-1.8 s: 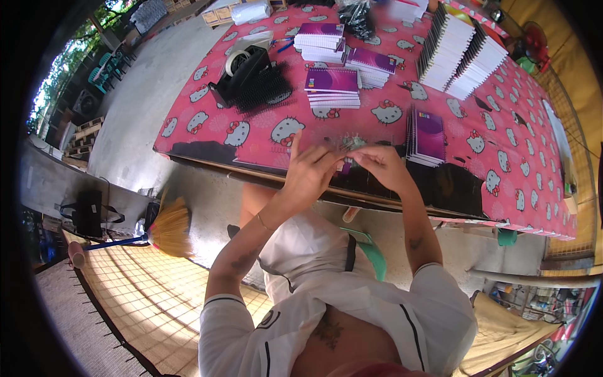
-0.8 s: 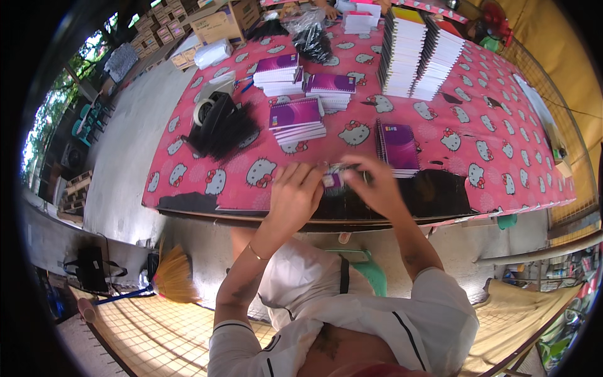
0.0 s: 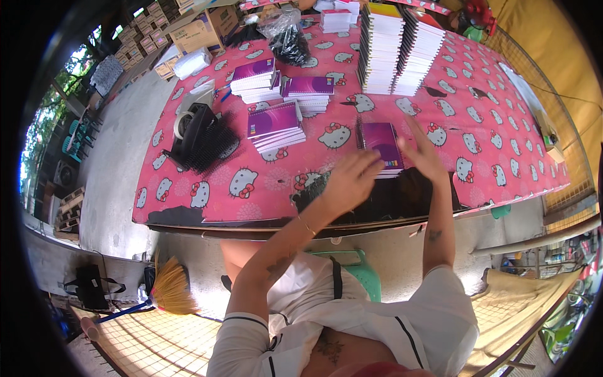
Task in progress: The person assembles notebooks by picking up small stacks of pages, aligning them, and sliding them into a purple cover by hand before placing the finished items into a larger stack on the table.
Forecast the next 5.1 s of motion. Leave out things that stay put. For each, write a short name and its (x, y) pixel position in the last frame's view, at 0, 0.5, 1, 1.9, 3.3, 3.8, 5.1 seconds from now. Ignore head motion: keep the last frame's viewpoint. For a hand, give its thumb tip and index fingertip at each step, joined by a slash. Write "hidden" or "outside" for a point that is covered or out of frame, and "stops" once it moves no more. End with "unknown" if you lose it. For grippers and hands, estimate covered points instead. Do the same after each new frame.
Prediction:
purple spiral notebook: (273, 120) (273, 120) (270, 118) (246, 127) (284, 186) (286, 194) (274, 204)
left hand: (372, 174)/(377, 165) (386, 186)/(386, 182) (278, 137)/(271, 117) (241, 130)/(233, 107) (217, 159)/(212, 154) (279, 210)/(278, 182) (247, 205)/(241, 199)
right hand: (396, 142)/(404, 118) (364, 125)/(370, 128) (316, 140)/(318, 120) (282, 131)/(295, 92) (293, 186)/(291, 178) (287, 200)/(283, 190) (289, 198)/(286, 191)

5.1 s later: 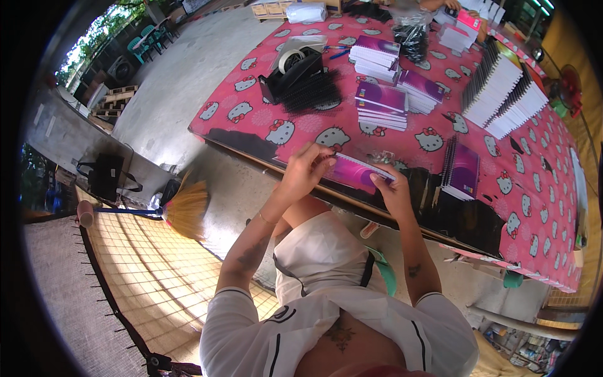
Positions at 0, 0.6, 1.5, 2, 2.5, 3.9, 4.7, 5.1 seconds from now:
purple spiral notebook: (358, 173) (356, 177) (361, 173) (367, 176) (367, 173) (377, 182) (444, 162) (471, 168)
black spiral binding coil: (320, 154) (330, 157) (345, 150) (356, 159) (361, 167) (375, 172) (446, 163) hidden
left hand: (331, 163)/(329, 154) (336, 165)/(339, 155) (356, 189)/(343, 153) (361, 190)/(349, 148) (367, 192)/(352, 151) (372, 181)/(375, 171) (430, 164)/(432, 140) (462, 156)/(468, 143)
right hand: (372, 175)/(371, 167) (373, 177)/(370, 170) (373, 175)/(372, 167) (371, 178)/(371, 169) (366, 180)/(365, 168) (384, 182)/(382, 171) (432, 175)/(446, 151) (472, 171)/(480, 160)

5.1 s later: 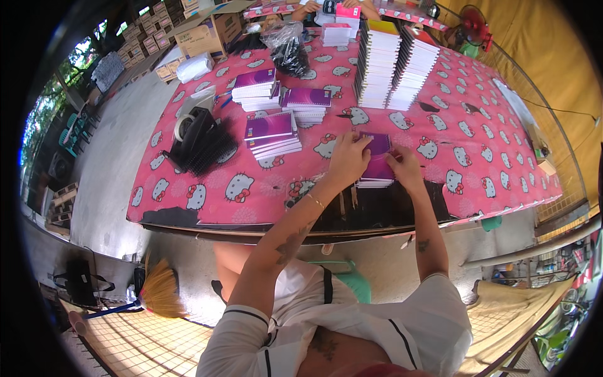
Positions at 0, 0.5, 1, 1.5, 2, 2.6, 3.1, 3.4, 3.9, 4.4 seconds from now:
purple spiral notebook: (269, 126) (269, 126) (268, 134) (296, 189) (295, 191) (291, 198) (287, 202) (283, 208) (280, 214) (279, 213)
black spiral binding coil: hidden hidden hidden hidden hidden (236, 186) (242, 200) (249, 203) (252, 209) (255, 198)
left hand: (366, 148)/(367, 134) (276, 145)/(275, 135) (277, 156)/(281, 140) (260, 194)/(250, 169) (230, 171)/(227, 154) (244, 189)/(244, 179) (253, 204)/(250, 193) (255, 211)/(255, 201) (260, 217)/(255, 203) (281, 214)/(250, 184)
right hand: (385, 156)/(390, 142) (370, 164)/(373, 144) (303, 188)/(300, 172) (315, 190)/(313, 174) (303, 192)/(307, 177) (300, 199)/(297, 190) (299, 202)/(296, 194) (298, 207)/(294, 199) (295, 211)/(291, 203) (287, 209)/(285, 199)

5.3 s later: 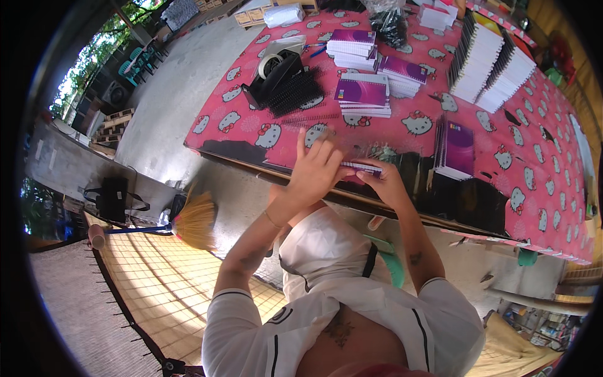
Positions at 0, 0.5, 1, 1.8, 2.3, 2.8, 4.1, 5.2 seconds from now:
purple spiral notebook: (354, 170) (359, 169) (356, 169) (364, 169) (468, 126) (460, 148) stops
purple spiral notebook: (362, 92) (362, 92) (362, 92) (362, 92) (362, 92) (362, 92) (390, 145) (370, 156)
black spiral binding coil: (347, 162) (346, 164) (354, 166) (364, 160) (448, 124) (443, 144) stops
left hand: (350, 176)/(346, 147) (360, 197)/(353, 155) (366, 180)/(360, 149) (354, 171)/(363, 157) (438, 132)/(450, 127) (434, 145)/(445, 140) (375, 140)/(380, 131) (351, 160)/(349, 136)
right hand: (360, 173)/(355, 161) (355, 173)/(351, 158) (354, 175)/(352, 162) (377, 164)/(381, 158) (459, 170)/(479, 146) (455, 177)/(476, 153) (407, 146)/(414, 131) (383, 162)/(394, 138)

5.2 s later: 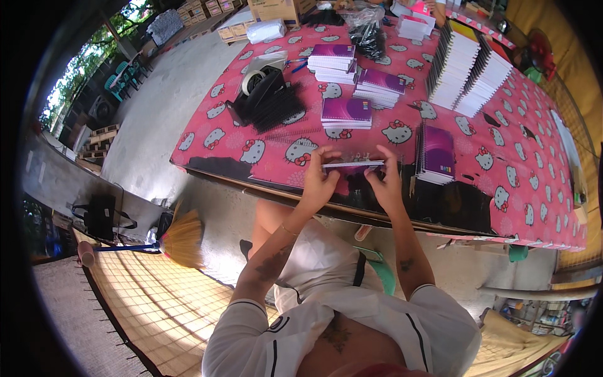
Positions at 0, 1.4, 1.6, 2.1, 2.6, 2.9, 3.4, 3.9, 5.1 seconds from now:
purple spiral notebook: (352, 167) (341, 173) (341, 173) (337, 182) (338, 184) (335, 186) (340, 180) (337, 178) (346, 183)
black spiral binding coil: hidden (295, 163) (294, 162) (307, 167) (321, 167) (326, 173) (337, 171) (333, 176) (347, 173)
left hand: (334, 172)/(331, 149) (306, 170)/(307, 163) (306, 166)/(303, 164) (317, 175)/(315, 168) (332, 193)/(314, 159) (333, 185)/(310, 151) (338, 193)/(329, 166) (346, 203)/(328, 164) (346, 178)/(344, 172)
right hand: (365, 172)/(375, 148) (353, 178)/(350, 167) (353, 178)/(350, 168) (353, 186)/(348, 176) (349, 185)/(346, 173) (344, 185)/(340, 172) (344, 182)/(340, 169) (340, 186)/(336, 173) (361, 180)/(357, 172)

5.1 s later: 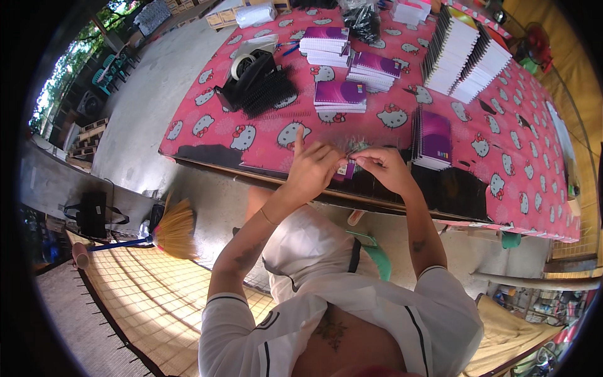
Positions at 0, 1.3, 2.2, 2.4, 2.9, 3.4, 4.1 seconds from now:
purple spiral notebook: (343, 168) (436, 135) stops
purple spiral notebook: (340, 92) (340, 92) (360, 116) (361, 123) (351, 115) (356, 160) (334, 166)
small stack of unbound purple notebooks: (340, 107) (340, 107) (361, 130) (362, 135) (353, 124) stops
black spiral binding coil: (344, 157) (418, 129) (424, 132) stops
left hand: (343, 163)/(340, 157) (428, 135)/(428, 120) (346, 128)/(333, 98) (346, 138)/(354, 109) (342, 133)/(350, 116) (318, 130)/(317, 116) (308, 175)/(317, 146)
right hand: (358, 164)/(354, 157) (447, 140)/(454, 129) (370, 123)/(383, 110) (368, 128)/(381, 114) (382, 137)/(390, 120) (362, 162)/(373, 141) (340, 168)/(348, 149)

